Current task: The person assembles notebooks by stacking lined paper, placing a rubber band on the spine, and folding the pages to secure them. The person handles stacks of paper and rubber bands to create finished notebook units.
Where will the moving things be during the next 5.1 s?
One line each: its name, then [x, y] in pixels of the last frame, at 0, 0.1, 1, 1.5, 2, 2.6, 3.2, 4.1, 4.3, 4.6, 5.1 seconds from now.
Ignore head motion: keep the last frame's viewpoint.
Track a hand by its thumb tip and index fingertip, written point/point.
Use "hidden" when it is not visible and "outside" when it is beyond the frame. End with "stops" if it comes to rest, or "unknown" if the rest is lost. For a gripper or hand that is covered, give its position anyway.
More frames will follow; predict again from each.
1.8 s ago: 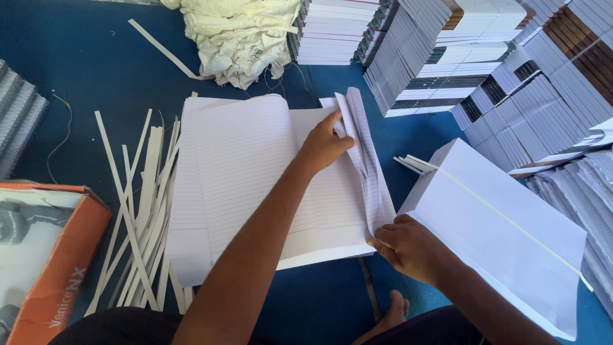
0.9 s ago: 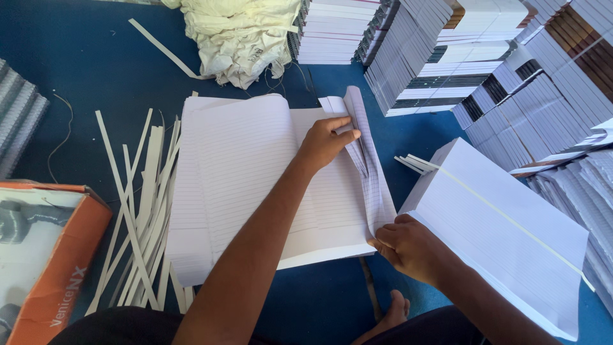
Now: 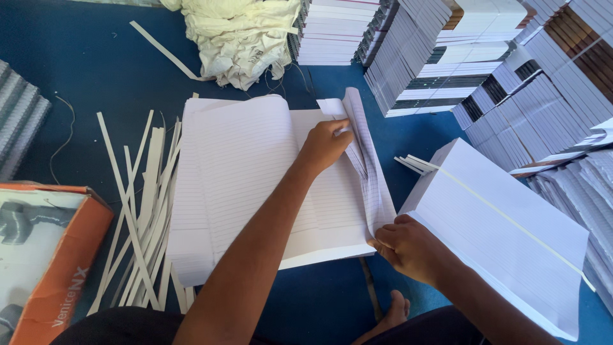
left hand: [348, 136]/[346, 122] [356, 133]/[347, 120] [357, 137]/[344, 106] [351, 139]/[349, 123] [364, 141]/[348, 122] [358, 143]/[349, 120] [358, 137]/[347, 118] [362, 142]/[349, 116] [359, 142]/[351, 116] [355, 142]/[348, 113] [355, 138]/[349, 117]

